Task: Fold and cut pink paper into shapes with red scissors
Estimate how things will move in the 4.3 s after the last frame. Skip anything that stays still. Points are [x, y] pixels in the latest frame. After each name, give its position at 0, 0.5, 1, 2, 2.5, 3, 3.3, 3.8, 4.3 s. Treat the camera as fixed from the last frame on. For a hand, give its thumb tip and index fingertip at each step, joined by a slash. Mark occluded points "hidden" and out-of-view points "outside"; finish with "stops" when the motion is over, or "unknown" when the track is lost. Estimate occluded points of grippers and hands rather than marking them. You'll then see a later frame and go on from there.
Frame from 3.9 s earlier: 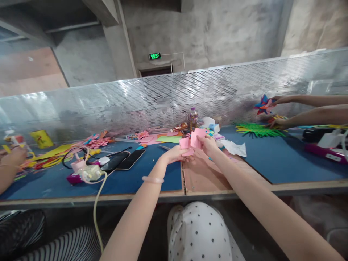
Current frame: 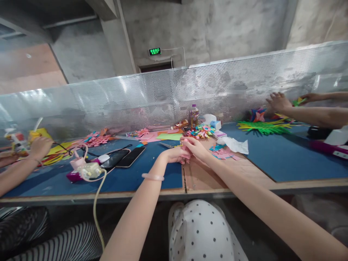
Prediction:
pink paper sheets: [184, 153] [183, 153] [182, 151] [178, 147] [165, 151] [153, 153] stops
left hand: [193, 159]/[191, 156] [191, 147]/[192, 151] [186, 139]/[192, 149] [182, 142]/[187, 148] unknown
right hand: [184, 141]/[180, 140] [186, 139]/[187, 139] [188, 138]/[188, 138] [190, 139]/[190, 139] [190, 140]/[190, 139] [190, 139]/[189, 138] [186, 141]/[183, 141] [184, 144]/[180, 145] [184, 146]/[183, 143]

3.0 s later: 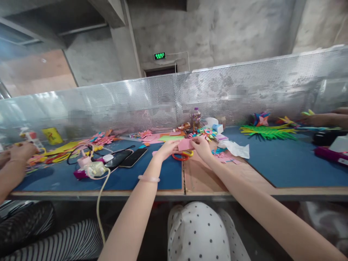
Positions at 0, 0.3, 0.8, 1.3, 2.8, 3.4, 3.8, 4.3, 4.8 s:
right hand: [191, 141]/[190, 141] [187, 144]/[184, 143] [185, 147]/[181, 147] [185, 148]/[184, 145] [186, 143]/[186, 145] stops

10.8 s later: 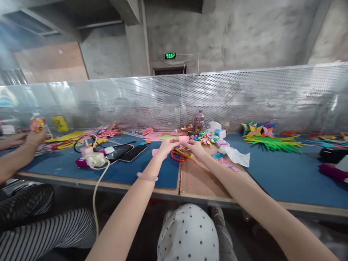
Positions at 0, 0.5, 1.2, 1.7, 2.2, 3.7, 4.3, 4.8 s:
right hand: [182, 143]/[183, 146] [180, 146]/[181, 149] [180, 147]/[183, 150] [180, 147]/[183, 150] [179, 148]/[184, 150] [179, 148]/[184, 151] [179, 148]/[182, 151] [178, 150]/[180, 152]

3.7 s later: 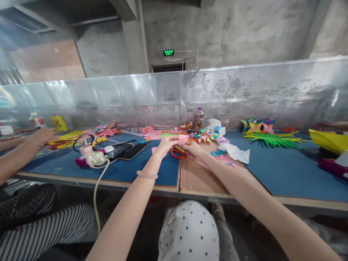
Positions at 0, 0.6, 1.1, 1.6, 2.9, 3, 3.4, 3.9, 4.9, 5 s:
pink paper square: [183, 138] [182, 138] [183, 139] [182, 137] [183, 138] [184, 138] [184, 139] [183, 139] [180, 135] [175, 133]
left hand: [182, 141]/[182, 137] [181, 142]/[181, 137] [181, 142]/[182, 137] [180, 141]/[180, 137] [181, 142]/[182, 137] [182, 142]/[182, 137] [182, 143]/[183, 137] [181, 142]/[182, 138] [180, 139]/[180, 137] [176, 136]/[175, 136]
right hand: [179, 145]/[183, 148] [178, 146]/[182, 149] [178, 147]/[179, 149] [178, 147]/[182, 150] [182, 141]/[185, 145] [182, 141]/[186, 146] [184, 140]/[188, 145] [187, 138]/[189, 143] [182, 138]/[181, 143] [180, 144]/[181, 148]

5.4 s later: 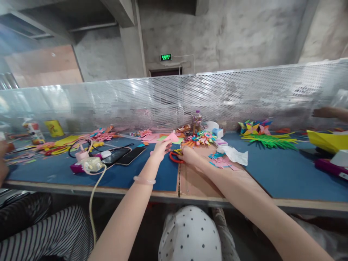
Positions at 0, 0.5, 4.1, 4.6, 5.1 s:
red scissors: [175, 155] [176, 144] hidden [188, 146] [188, 146]
right hand: [179, 157]/[183, 159] [179, 147]/[182, 150] unknown

